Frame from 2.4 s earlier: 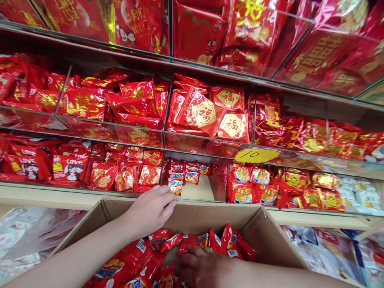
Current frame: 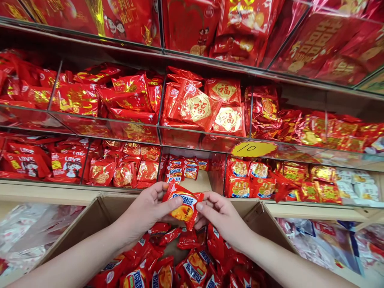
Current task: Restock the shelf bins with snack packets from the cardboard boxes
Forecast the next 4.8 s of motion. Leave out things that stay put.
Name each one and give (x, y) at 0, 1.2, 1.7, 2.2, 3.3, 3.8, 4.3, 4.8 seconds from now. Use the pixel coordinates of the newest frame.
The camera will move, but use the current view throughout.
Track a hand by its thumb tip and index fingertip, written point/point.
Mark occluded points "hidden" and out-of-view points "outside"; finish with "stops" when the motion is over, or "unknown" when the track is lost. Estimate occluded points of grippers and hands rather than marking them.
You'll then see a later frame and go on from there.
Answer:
red snack packet with blue label: (184, 205) hidden hidden hidden hidden (203, 168) stops
left hand: (183, 199)/(179, 192) (172, 201)/(178, 200) (172, 200)/(177, 200) (172, 199)/(177, 199) (171, 200)/(176, 200) (172, 198)/(177, 199) (172, 200)/(175, 202) (168, 232)/(172, 229)
right hand: (198, 206)/(194, 204) (196, 165)/(201, 163) unknown

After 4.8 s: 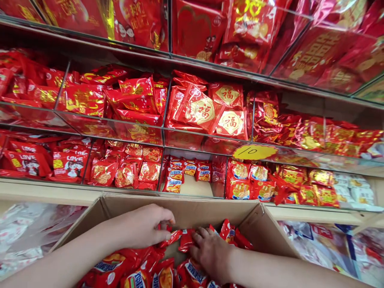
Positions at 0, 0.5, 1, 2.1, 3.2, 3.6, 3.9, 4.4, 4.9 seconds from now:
red snack packet with blue label: hidden (208, 238) (201, 234) (188, 205) (199, 181) (191, 169) (191, 170) (189, 171) (190, 167)
right hand: (203, 272)/(194, 257) (225, 259)/(215, 251) (199, 217)/(199, 225) (200, 213)/(192, 212) (203, 182)/(202, 172) (193, 172)/(195, 168) (191, 169)/(193, 166) (191, 170)/(193, 166) (184, 187)/(186, 180)

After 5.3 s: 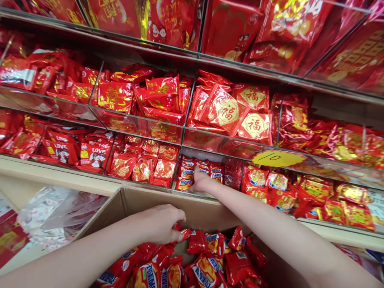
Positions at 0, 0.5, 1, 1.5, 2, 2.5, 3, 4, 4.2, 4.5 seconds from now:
red snack packet with blue label: hidden hidden hidden hidden hidden hidden hidden (198, 207) (205, 210) (210, 175)
left hand: (183, 238)/(185, 227) (179, 246)/(184, 232) (177, 254)/(178, 242) (175, 258)/(177, 245) (173, 259)/(174, 244) (160, 277)/(171, 253) outside/(168, 276) (203, 205)/(200, 193) (203, 214)/(202, 193) (193, 211)/(193, 206)
right hand: (188, 193)/(193, 170) (182, 192)/(187, 180) (185, 195)/(186, 182) (185, 185)/(193, 170) (184, 185)/(192, 172) (187, 219)/(192, 221) outside (207, 216)/(207, 204) (211, 216)/(209, 200) (213, 181)/(216, 172)

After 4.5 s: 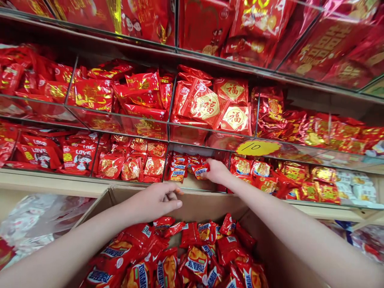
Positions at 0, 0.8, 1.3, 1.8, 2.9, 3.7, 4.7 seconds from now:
red snack packet with blue label: (200, 170) (193, 172) (195, 172) (195, 172) (195, 172) hidden hidden
red snack packet with blue label: (196, 262) (196, 262) (196, 262) hidden (195, 195) (195, 185) (207, 173)
left hand: (183, 204)/(183, 200) (178, 208)/(182, 204) (154, 249)/(162, 229) unknown
right hand: (202, 175)/(206, 166) (195, 167)/(196, 164) (188, 204)/(188, 205) (193, 283)/(188, 262) (203, 193)/(202, 187) (213, 182)/(214, 188) (202, 171)/(205, 168)

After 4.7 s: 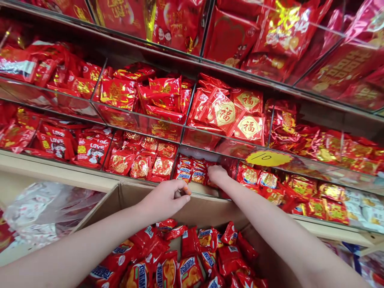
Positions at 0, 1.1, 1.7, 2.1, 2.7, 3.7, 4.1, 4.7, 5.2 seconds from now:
red snack packet with blue label: hidden hidden hidden hidden (203, 209) (205, 179) (199, 181) (198, 178) hidden
left hand: (189, 197)/(190, 198) (188, 202)/(190, 204) (184, 223)/(188, 222) (190, 226)/(193, 220) (200, 197)/(192, 197) (194, 206)/(190, 211) (191, 216)/(191, 220) (189, 221)/(191, 225) (188, 223)/(190, 225)
right hand: (207, 175)/(210, 172) (206, 175)/(208, 171) outside (207, 281)/(204, 278) (217, 197)/(219, 205) (207, 181)/(206, 173) (202, 179)/(200, 172) (199, 186)/(196, 172) (183, 189)/(184, 175)

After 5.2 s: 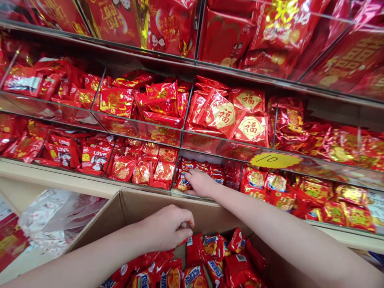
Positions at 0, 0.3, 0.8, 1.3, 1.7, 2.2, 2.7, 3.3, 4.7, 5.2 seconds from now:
red snack packet with blue label: hidden hidden hidden (201, 184) (197, 184) (189, 190) (192, 191) (197, 196) (214, 180) (186, 180)
left hand: (191, 231)/(194, 234) (190, 231)/(193, 233) (189, 236)/(192, 237) (189, 237)/(192, 237) (189, 231)/(192, 233) (195, 189)/(193, 174) (196, 191)/(194, 181) (198, 196)/(195, 185) (193, 190)/(193, 185) (202, 258)/(210, 263)
right hand: (187, 193)/(187, 179) (187, 184)/(184, 175) (187, 192)/(186, 174) (192, 182)/(195, 175) (196, 177)/(192, 179) (207, 190)/(202, 188) (202, 205)/(202, 202) (209, 196)/(212, 198) (215, 183)/(213, 173) (186, 183)/(187, 177)

